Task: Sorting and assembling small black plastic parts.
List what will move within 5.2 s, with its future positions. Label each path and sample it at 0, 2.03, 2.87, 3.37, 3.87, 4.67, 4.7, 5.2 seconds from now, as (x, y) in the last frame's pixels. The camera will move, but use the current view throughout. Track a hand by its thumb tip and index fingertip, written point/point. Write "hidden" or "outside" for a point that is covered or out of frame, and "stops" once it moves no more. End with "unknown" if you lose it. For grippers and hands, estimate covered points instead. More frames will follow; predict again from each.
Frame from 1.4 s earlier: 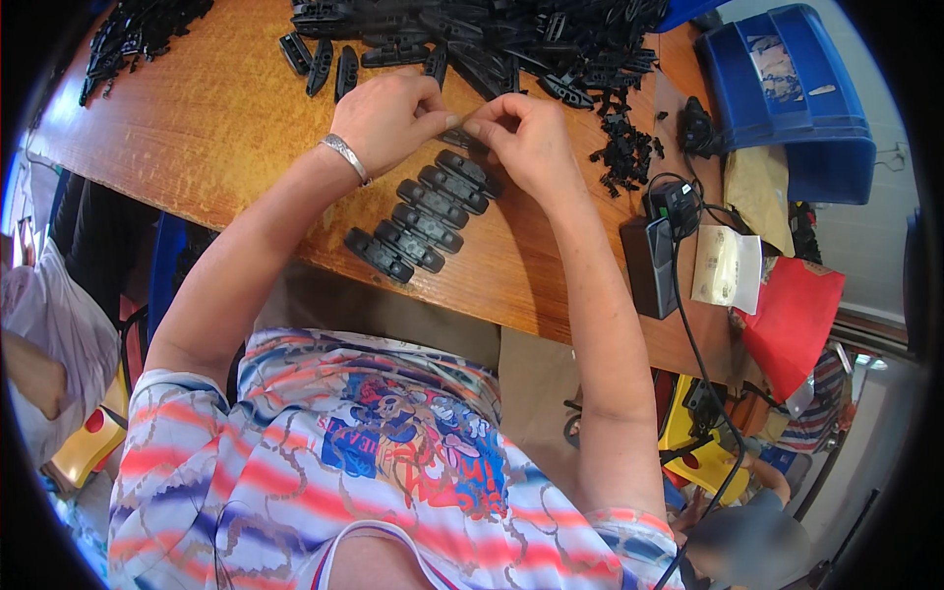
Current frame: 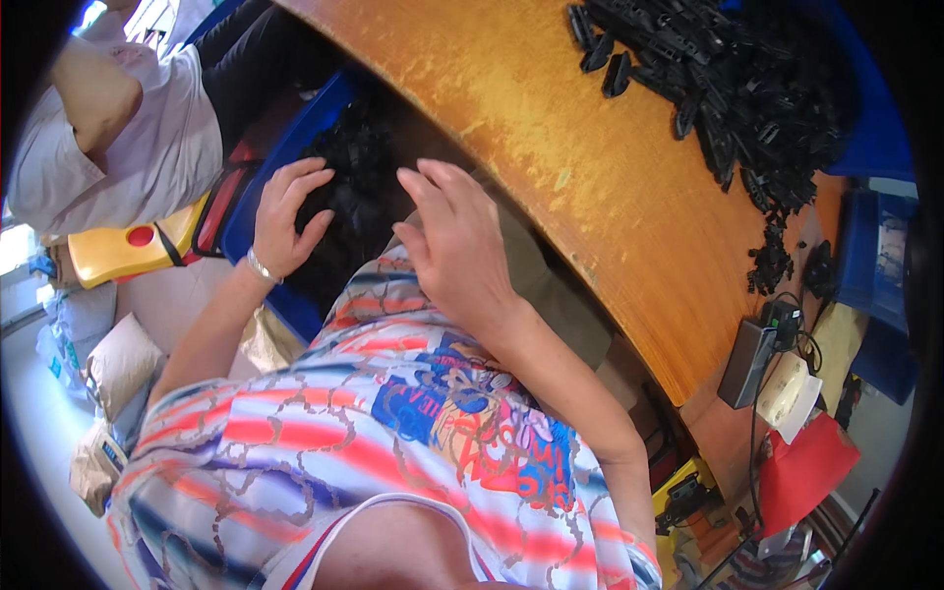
black oblong plastic shell: hidden (634, 179) (624, 183) (629, 206) (626, 202) (615, 206) stops
black oblong plastic shell: hidden (649, 142) (649, 142) (649, 142) (649, 142) (649, 151) (648, 153) (643, 168)
small black plastic clip: hidden (647, 208) (627, 189) hidden hidden hidden hidden hidden
left hand: (326, 215)/(327, 176) (597, 173)/(616, 152) (602, 183)/(619, 168) (616, 180)/(615, 169) (611, 173)/(600, 167) (633, 147)/(657, 139) (633, 147)/(656, 140) (632, 171)/(637, 155)
right hand: (407, 230)/(410, 174) (636, 221)/(651, 229) (629, 205)/(641, 204) (632, 199)/(638, 200) (630, 210)/(640, 220) (726, 249)/(738, 238) (723, 250)/(732, 239) (690, 215)/(693, 208)

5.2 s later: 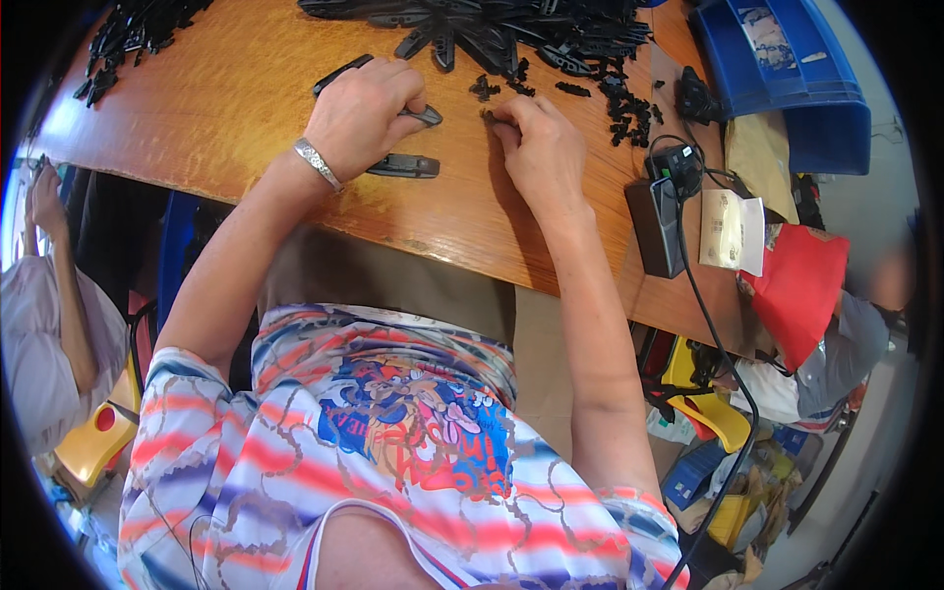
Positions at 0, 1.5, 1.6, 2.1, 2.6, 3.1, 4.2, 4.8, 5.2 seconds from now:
black oblong plastic shell: (422, 114) (391, 121) (390, 120) (412, 128) (413, 149) (391, 150) stops
black oblong plastic shell: (341, 72) (341, 72) (341, 72) (341, 72) (341, 72) (367, 87) (380, 91) (379, 105) (386, 116)
small black plastic clip: (490, 117) (412, 126) (411, 126) hidden hidden hidden hidden hidden hidden
small black plastic clip: hidden hidden hidden hidden (484, 88) (478, 87) (440, 113) (414, 112) hidden
left hand: (413, 122)/(405, 106) (391, 136)/(394, 115) (391, 135)/(393, 114) (402, 114)/(390, 110) (390, 133)/(388, 123) (357, 96)/(360, 79) (379, 108)/(377, 84) (391, 122)/(402, 99) (399, 112)/(399, 97)
right hand: (503, 125)/(502, 117) (420, 133)/(423, 125) (424, 130)/(425, 121) (422, 125)/(447, 130) (448, 136)/(463, 142) (483, 96)/(493, 87) (452, 129)/(457, 119) (425, 116)/(425, 107) (420, 121)/(426, 113)

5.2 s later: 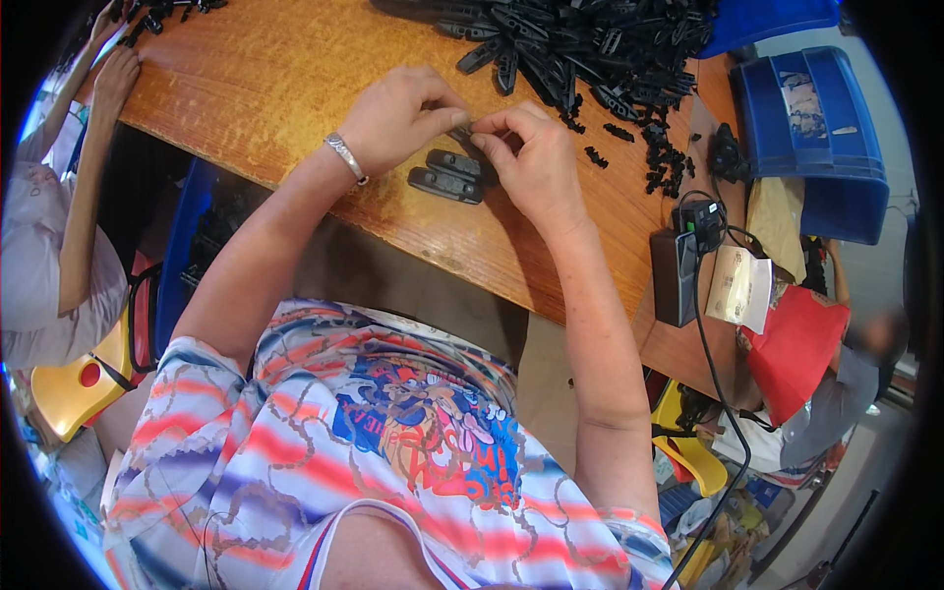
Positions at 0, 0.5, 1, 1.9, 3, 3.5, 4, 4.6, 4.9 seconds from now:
black oblong plastic shell: (465, 139) (469, 151) (479, 166) stops
black oblong plastic shell: (478, 58) (478, 58) (479, 54) (492, 112) (510, 131) (507, 143) (506, 142) (514, 155) (499, 160)
small black plastic clip: hidden hidden (535, 122) (512, 120) (541, 125) (510, 133) (511, 145) hidden hidden
left hand: (454, 125)/(457, 110) (453, 121)/(441, 117) (477, 64)/(476, 41) (473, 119)/(481, 100) (499, 117)/(514, 104) (490, 127)/(498, 106) (492, 137)/(492, 120) (493, 132)/(483, 123) (477, 120)/(480, 116)
right hand: (475, 139)/(482, 132) (471, 141)/(490, 148) (538, 130)/(537, 121) (511, 130)/(529, 122) (539, 144)/(548, 141) (517, 141)/(523, 138) (516, 156)/(524, 152) (511, 152)/(532, 161) (564, 138)/(572, 138)

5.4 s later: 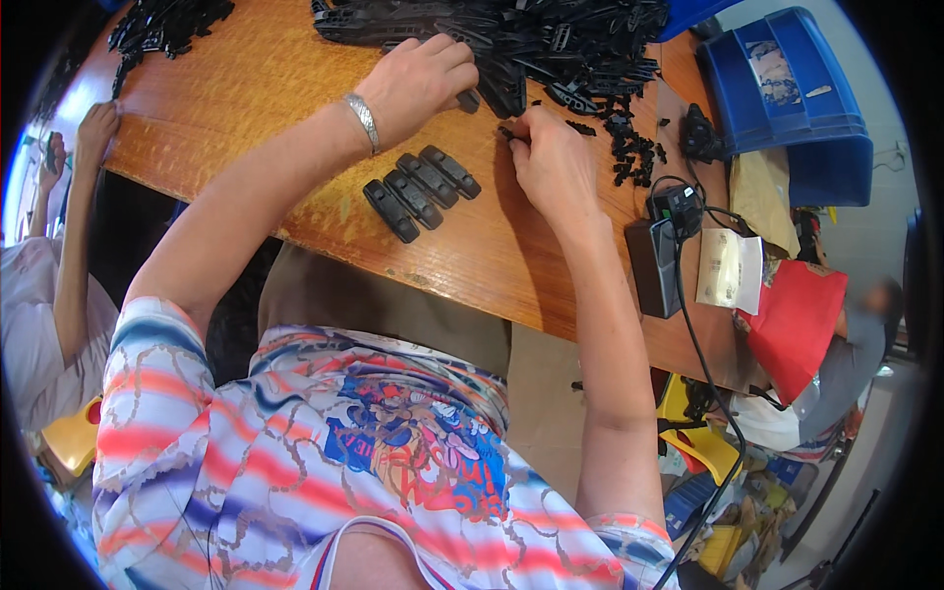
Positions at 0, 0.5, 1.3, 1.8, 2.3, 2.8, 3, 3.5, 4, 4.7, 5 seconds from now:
black oblong plastic shell: (465, 99) (457, 121) (453, 120) (472, 139) (484, 159) stops
black oblong plastic shell: hidden hidden hidden hidden hidden (495, 111) (481, 106) (503, 116) (507, 136) (513, 119) (481, 122)
small black plastic clip: (507, 133) (488, 139) (467, 129) hidden hidden hidden hidden hidden hidden hidden hidden
small black plastic clip: hidden hidden hidden hidden hidden (539, 153) (530, 157) (520, 132) (538, 142) (534, 145) (503, 134)
left hand: (454, 97)/(468, 85) (440, 116)/(442, 97) (449, 131)/(452, 111) (463, 119)/(451, 116) (478, 108)/(481, 97) (472, 112)/(471, 102) (466, 106)/(469, 85) (482, 134)/(479, 106) (496, 120)/(520, 112) (487, 123)/(506, 101) (456, 125)/(462, 103)
right hand: (528, 144)/(526, 133) (484, 157)/(502, 150) (470, 133)/(479, 127) (480, 134)/(499, 144) (510, 160)/(524, 166) (550, 160)/(552, 150) (540, 166)/(540, 155) (512, 147)/(532, 144) (530, 158)/(550, 158) (529, 159)/(544, 160) (506, 146)/(519, 143)

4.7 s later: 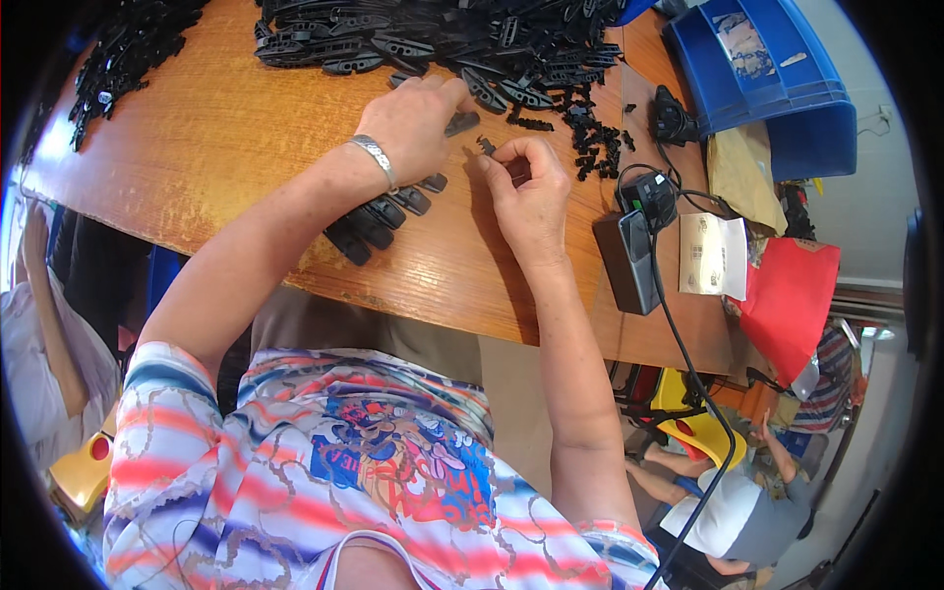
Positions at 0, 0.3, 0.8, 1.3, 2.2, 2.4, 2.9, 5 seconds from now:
black oblong plastic shell: (459, 122) (423, 128) (411, 126) (413, 140) (424, 173) stops
black oblong plastic shell: hidden (422, 86) (422, 86) (422, 86) (422, 86) (425, 92) (448, 131) (446, 146)
small black plastic clip: (485, 146) (452, 139) hidden hidden hidden hidden hidden hidden
small black plastic clip: hidden hidden hidden hidden (532, 121) (530, 123) (520, 142) hidden
left hand: (435, 128)/(453, 104) (405, 135)/(409, 111) (408, 146)/(414, 120) (410, 150)/(413, 128) (410, 148)/(412, 137) (412, 98)/(428, 74) (433, 129)/(441, 108) (435, 122)/(430, 117)
right hand: (481, 162)/(497, 160) (456, 151)/(468, 146) (438, 135)/(440, 130) (439, 151)/(441, 143) (450, 168)/(464, 169) (539, 131)/(543, 123) (521, 155)/(524, 140) (445, 140)/(462, 142)

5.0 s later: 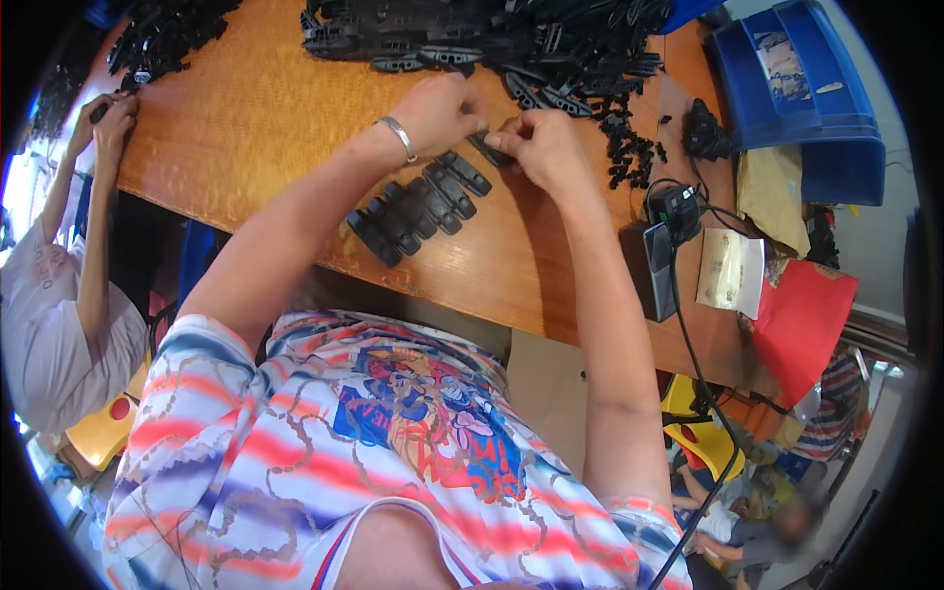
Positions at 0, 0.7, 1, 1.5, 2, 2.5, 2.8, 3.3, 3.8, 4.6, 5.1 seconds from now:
black oblong plastic shell: (488, 147) (481, 167) stops
black oblong plastic shell: hidden (466, 60) (500, 126) (496, 123) (489, 124) (483, 123) (496, 136) (500, 160) stops
black oblong plastic shell: hidden hidden hidden hidden hidden hidden (522, 91) (522, 96) (522, 128) (514, 124) (487, 113)
small black plastic clip: hidden (564, 138) (532, 154) (512, 129) hidden hidden hidden hidden hidden hidden hidden
small black plastic clip: hidden hidden hidden hidden hidden hidden hidden (614, 180) (561, 161) hidden hidden
left hand: (478, 122)/(474, 117) (445, 67)/(465, 47) (487, 116)/(492, 107) (482, 129)/(479, 114) (475, 129)/(485, 108) (474, 129)/(481, 111) (487, 118)/(483, 111) (496, 112)/(505, 97) (514, 119)/(521, 105) (499, 126)/(507, 112) (477, 115)/(493, 104)
right hand: (487, 140)/(503, 142) (567, 146)/(575, 135) (527, 164)/(540, 155) (506, 139)/(522, 136) (502, 130)/(508, 124) (500, 130)/(504, 125) (501, 137)/(517, 139) (603, 180)/(616, 177) (565, 171)/(568, 164) (537, 137)/(536, 130) (511, 123)/(506, 114)

